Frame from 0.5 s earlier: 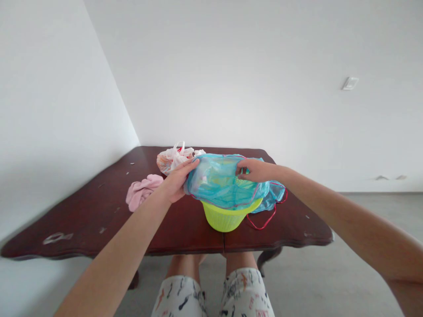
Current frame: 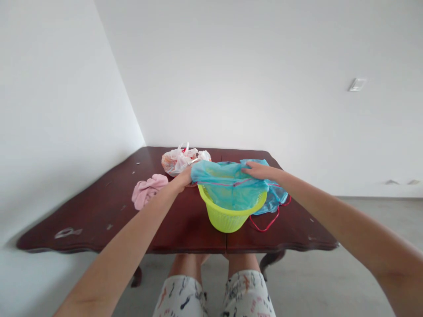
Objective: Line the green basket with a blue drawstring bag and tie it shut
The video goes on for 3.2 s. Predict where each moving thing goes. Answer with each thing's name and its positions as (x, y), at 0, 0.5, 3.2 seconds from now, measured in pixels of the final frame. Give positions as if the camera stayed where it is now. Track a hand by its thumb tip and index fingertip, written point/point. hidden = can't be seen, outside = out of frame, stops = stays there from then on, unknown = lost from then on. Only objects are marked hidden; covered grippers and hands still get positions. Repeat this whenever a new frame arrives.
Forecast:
left hand: (208, 168)/(204, 170) (202, 181)/(197, 179) (218, 155)/(217, 162)
right hand: (241, 170)/(242, 169) (243, 179)/(244, 168) (238, 164)/(237, 169)

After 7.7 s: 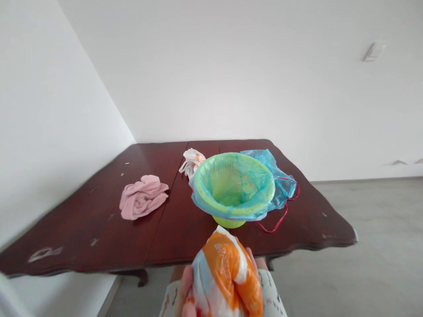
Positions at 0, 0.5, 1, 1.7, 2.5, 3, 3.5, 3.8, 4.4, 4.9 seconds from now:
blue drawstring bag: (233, 188) (233, 188) (233, 188) (233, 189) (228, 188) (237, 188) (235, 177) (231, 170) (236, 183) (236, 182)
orange and white plastic bag: hidden (300, 204) (218, 196) (218, 196) (218, 196) (218, 196) hidden hidden hidden hidden

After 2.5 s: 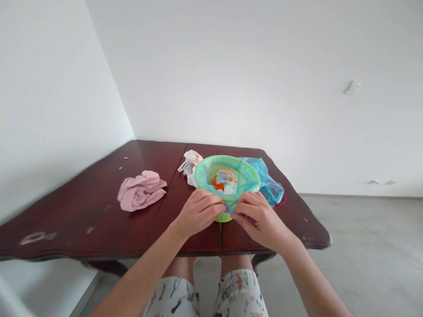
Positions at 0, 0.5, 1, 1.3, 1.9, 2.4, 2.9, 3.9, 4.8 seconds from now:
blue drawstring bag: (228, 185) (235, 186) (232, 178) (230, 172) (235, 181) (233, 182) (235, 176) (240, 173) (240, 175)
left hand: (220, 208)/(225, 210) (213, 186)/(206, 189) (209, 154)/(199, 165) (207, 138)/(205, 148) (203, 172)/(201, 165) (208, 155)/(206, 157) (188, 149)/(189, 146) (197, 136)/(204, 111) (187, 90)/(188, 129)
right hand: (234, 212)/(236, 218) (259, 195)/(266, 203) (263, 164)/(269, 179) (263, 151)/(261, 149) (283, 203)/(277, 198) (261, 187)/(266, 186) (290, 171)/(295, 175) (298, 156)/(287, 134) (342, 125)/(310, 127)

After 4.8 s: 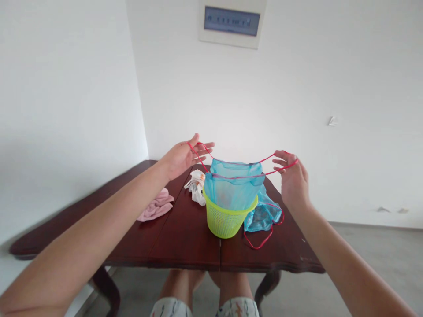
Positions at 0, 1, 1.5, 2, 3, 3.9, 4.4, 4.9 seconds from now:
blue drawstring bag: (234, 185) (235, 198) (241, 209) (237, 208) (234, 202) (233, 196) (231, 195) (226, 136)
left hand: (202, 133)/(201, 153) (260, 174)/(251, 177) (262, 210)/(258, 184) (263, 197)/(250, 204) (247, 190)/(243, 191) (237, 210)/(245, 220) (225, 184)/(221, 183) (237, 112)/(233, 104)
right hand: (292, 153)/(278, 154) (255, 127)/(248, 145) (269, 232)/(267, 226) (264, 197)/(258, 177) (250, 188)/(241, 180) (246, 173)/(252, 181) (266, 180)/(263, 182) (264, 243)/(261, 245)

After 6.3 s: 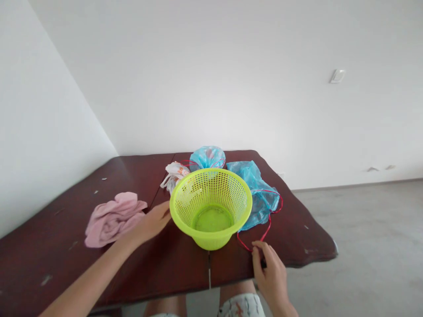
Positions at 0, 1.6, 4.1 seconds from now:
pink cloth: (114, 218) (162, 308) (209, 202)
blue drawstring bag: (258, 194) (248, 255) (248, 255)
right hand: (256, 248)/(254, 245) outside/(181, 316) (201, 202)/(202, 197)

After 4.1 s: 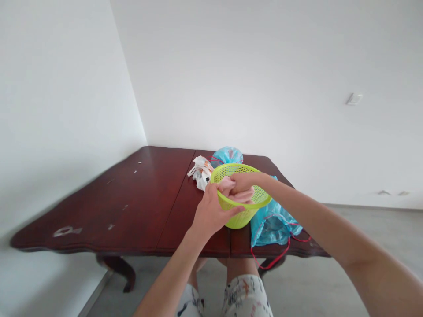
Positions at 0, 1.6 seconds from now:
pink cloth: (236, 189) (165, 201)
blue drawstring bag: (274, 222) (275, 213)
left hand: (241, 206)/(222, 190) (181, 233)/(183, 225)
right hand: (232, 187)/(233, 184) (289, 217)/(287, 216)

